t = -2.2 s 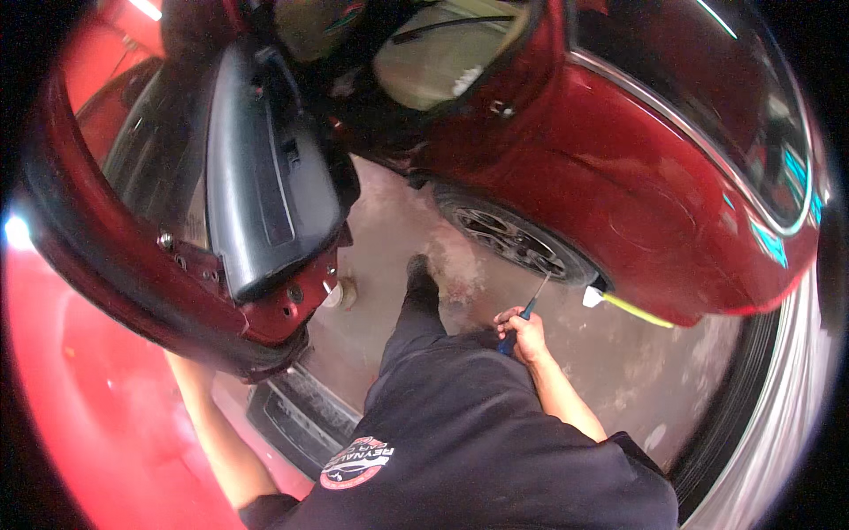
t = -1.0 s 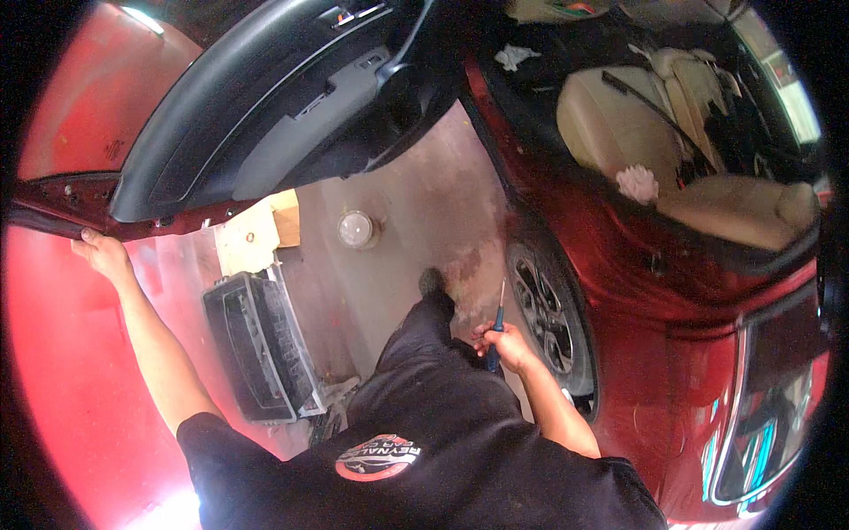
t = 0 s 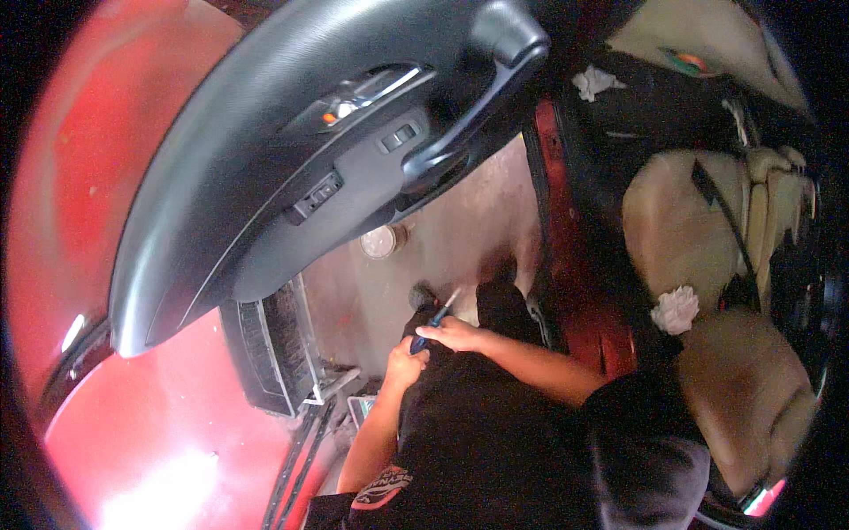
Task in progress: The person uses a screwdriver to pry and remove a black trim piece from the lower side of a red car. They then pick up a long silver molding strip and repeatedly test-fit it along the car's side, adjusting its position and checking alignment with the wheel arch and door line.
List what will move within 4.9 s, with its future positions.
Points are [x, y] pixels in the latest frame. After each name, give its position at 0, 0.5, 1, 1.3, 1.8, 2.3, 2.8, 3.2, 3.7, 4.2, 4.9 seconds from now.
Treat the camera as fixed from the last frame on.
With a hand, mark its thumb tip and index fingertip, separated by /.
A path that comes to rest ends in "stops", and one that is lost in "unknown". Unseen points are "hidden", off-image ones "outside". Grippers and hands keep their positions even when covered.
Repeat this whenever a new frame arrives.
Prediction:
blue-handled screwdriver: [432, 325] [409, 362] [416, 323] [447, 226] [429, 204] [449, 214] [400, 212] [400, 208] [396, 207] [384, 207] [445, 214]
left hand: [430, 352]/[423, 347] [394, 375]/[385, 368] [408, 342]/[408, 343] [441, 232]/[441, 224] [418, 213]/[421, 205] [451, 226]/[452, 223] [403, 216]/[412, 213] [402, 212]/[412, 210] [401, 209]/[409, 212] [388, 206]/[391, 210] [447, 221]/[447, 221]
right hand: [418, 329]/[430, 343] [434, 383]/[437, 381] [430, 329]/[430, 330] [482, 212]/[482, 209] [467, 156]/[465, 157] [457, 171]/[453, 174] [440, 206]/[439, 206] [425, 224]/[427, 225] [437, 217]/[433, 214] [430, 202]/[430, 203] [452, 177]/[449, 172]

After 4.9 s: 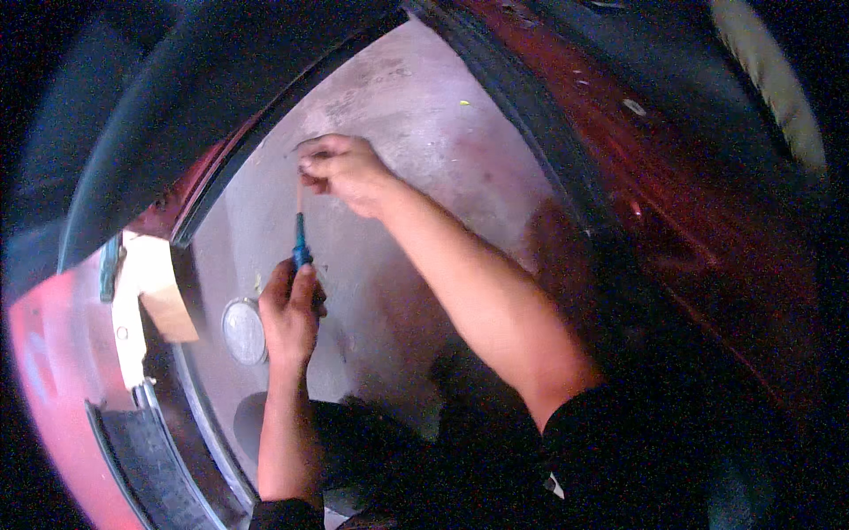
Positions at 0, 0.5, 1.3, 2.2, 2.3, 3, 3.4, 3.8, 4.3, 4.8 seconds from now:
blue-handled screwdriver: [301, 250] [308, 249] [330, 237] [360, 200] [376, 179] [446, 78] [470, 76] [467, 68] [458, 63] [451, 53]
small screw: [300, 164] [301, 169] [334, 163] [309, 126] [326, 108] hidden hidden hidden hidden hidden
left hand: [307, 265]/[314, 268] [309, 263]/[318, 266] [331, 252]/[340, 262] [372, 213]/[373, 221] [389, 184]/[391, 194] [446, 71]/[452, 75] [471, 55]/[483, 60] [466, 52]/[470, 59] [452, 48]/[465, 54] [448, 49]/[460, 52]
right hand: [302, 160]/[296, 156] [305, 161]/[300, 157] [334, 153]/[331, 148] [367, 101]/[369, 111] [390, 89]/[394, 95] [465, 104]/[492, 86] [473, 99]/[485, 81] [480, 95]/[483, 67] [476, 95]/[480, 68] [477, 87]/[477, 65]

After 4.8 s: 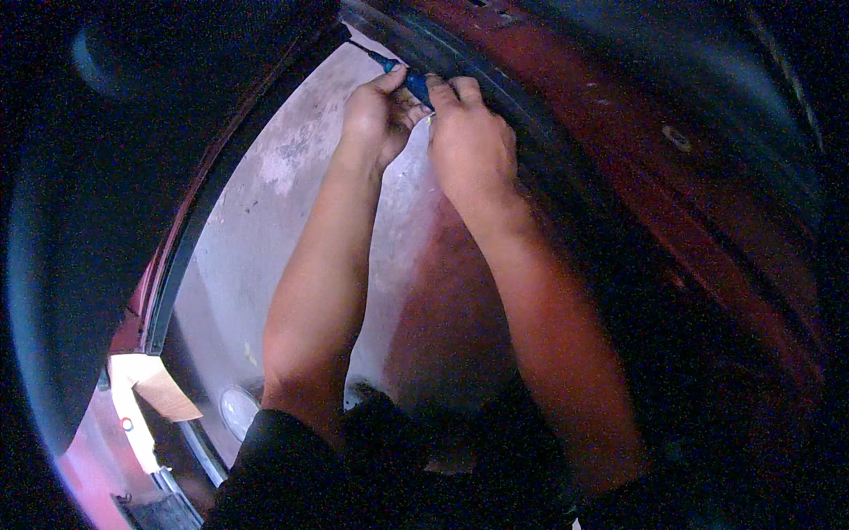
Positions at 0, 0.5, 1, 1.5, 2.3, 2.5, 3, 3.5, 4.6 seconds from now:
blue-handled screwdriver: [402, 76] [399, 71] [401, 69] [401, 61] [358, 76] [356, 83] [351, 66] stops
left hand: [398, 69]/[414, 71] [391, 63]/[410, 66] [391, 59]/[407, 58] [394, 48]/[405, 50] [346, 64]/[361, 66] [346, 62]/[365, 68] [349, 69]/[368, 68] [349, 62]/[357, 66] [352, 56]/[367, 55]
right hand: [443, 116]/[437, 85] [429, 116]/[433, 79] [434, 110]/[435, 76] [429, 76]/[443, 72] [370, 80]/[405, 85] [363, 97]/[392, 113] [355, 80]/[387, 100] [363, 83]/[394, 64] [364, 68]/[395, 95]

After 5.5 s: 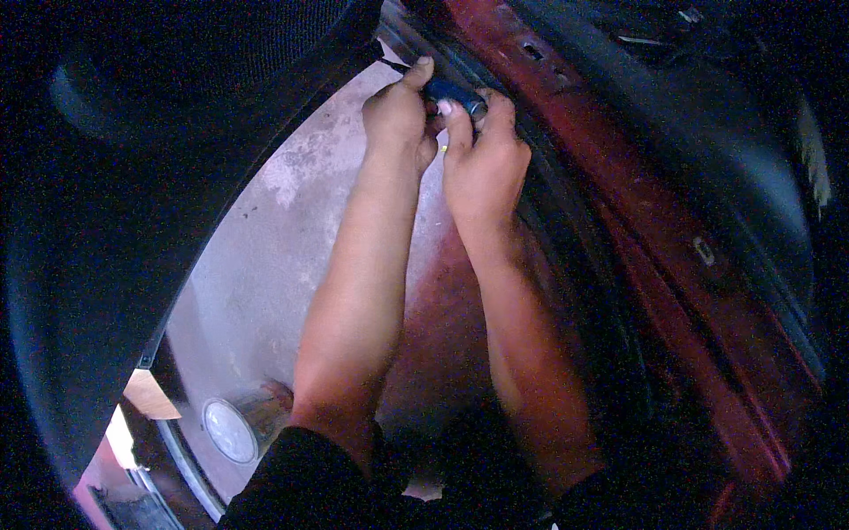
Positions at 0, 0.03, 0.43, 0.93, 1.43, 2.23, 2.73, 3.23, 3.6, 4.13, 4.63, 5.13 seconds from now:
blue-handled screwdriver: [440, 87] [434, 88] [431, 64] [421, 66] [406, 71] [397, 69] [410, 65] [410, 65] [411, 69] [396, 72] [391, 70] [385, 64]
left hand: [422, 65]/[430, 70] [420, 66]/[430, 71] [414, 53]/[422, 54] [408, 55]/[421, 55] [404, 52]/[414, 57] [403, 62]/[406, 71] [417, 62]/[406, 66] [400, 47]/[397, 52] [415, 77]/[407, 65] [350, 68]/[349, 60] [334, 73]/[343, 61] [325, 69]/[336, 55]
right hand: [449, 101]/[475, 108] [447, 99]/[474, 108] [431, 79]/[466, 73] [432, 72]/[458, 55] [418, 83]/[444, 75] [415, 89]/[418, 68] [430, 78]/[445, 70] [425, 82]/[446, 77] [433, 87]/[441, 71] [422, 92]/[427, 75] [415, 88]/[422, 77] [411, 78]/[418, 69]

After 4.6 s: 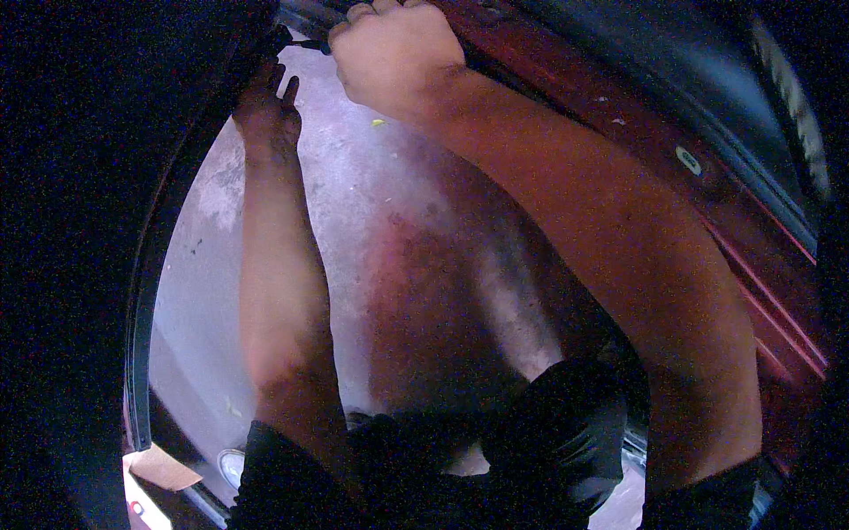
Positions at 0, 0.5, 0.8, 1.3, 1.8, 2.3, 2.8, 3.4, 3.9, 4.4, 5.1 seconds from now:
blue-handled screwdriver: [320, 45] [311, 42] [307, 47] [318, 37] [409, 212] outside outside hidden hidden outside hidden
red rear car door: [80, 212] [80, 212] [80, 212] [80, 212] [80, 212] hidden hidden hidden [771, 165] stops
left hand: [251, 67]/[258, 53] [241, 65]/[250, 48] [259, 65]/[262, 49] [268, 62]/[269, 45] [314, 440]/[296, 422] unknown
right hand: [349, 59]/[354, 47] [343, 50]/[348, 41] [332, 53]/[340, 51] [345, 29]/[356, 27] [419, 231]/[436, 227] outside outside unknown

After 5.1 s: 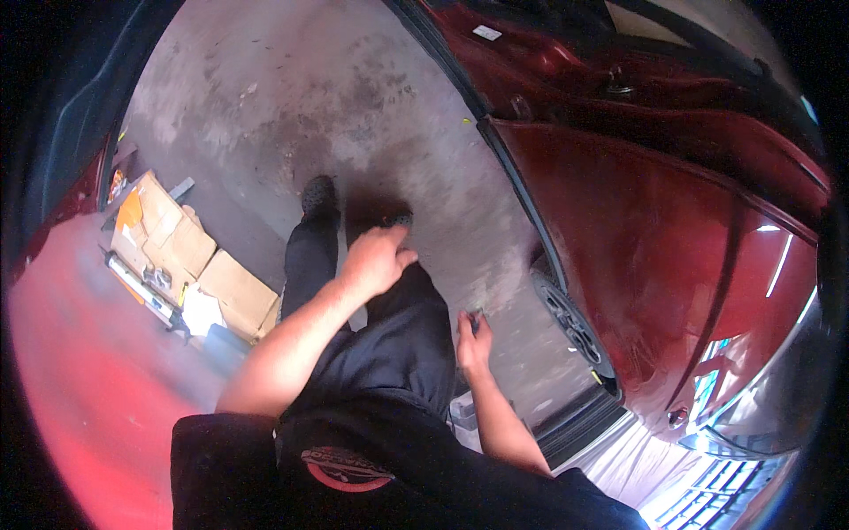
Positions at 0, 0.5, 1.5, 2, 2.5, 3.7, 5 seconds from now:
left hand: [411, 255]/[403, 230] [473, 150]/[462, 119] [488, 145]/[488, 122] [490, 139]/[492, 117] [493, 139]/[492, 118] [488, 136]/[493, 115] [500, 144]/[500, 112]
right hand: [461, 313]/[463, 317] [395, 195]/[399, 194] [455, 158]/[463, 155] [497, 159]/[505, 152] [510, 161]/[503, 146] [531, 210]/[519, 177] [510, 158]/[535, 200]

